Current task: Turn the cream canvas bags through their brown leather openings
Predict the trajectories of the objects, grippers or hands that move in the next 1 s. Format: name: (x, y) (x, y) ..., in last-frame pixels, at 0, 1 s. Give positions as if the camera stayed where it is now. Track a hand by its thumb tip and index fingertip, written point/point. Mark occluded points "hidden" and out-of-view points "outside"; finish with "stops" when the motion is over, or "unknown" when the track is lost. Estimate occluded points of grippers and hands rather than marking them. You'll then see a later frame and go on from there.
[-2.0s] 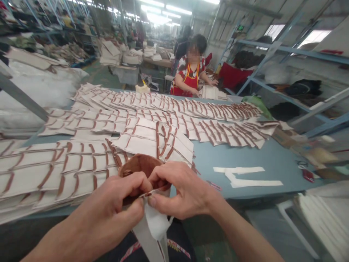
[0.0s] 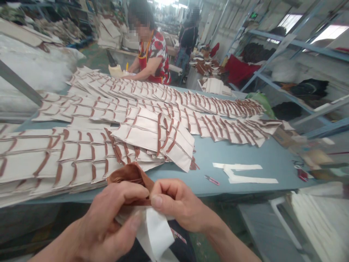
cream canvas bag with brown leather opening: (141, 207) (159, 214)
left hand: (133, 206)/(145, 200) (147, 211)/(144, 228)
right hand: (145, 209)/(158, 209) (155, 217)/(163, 224)

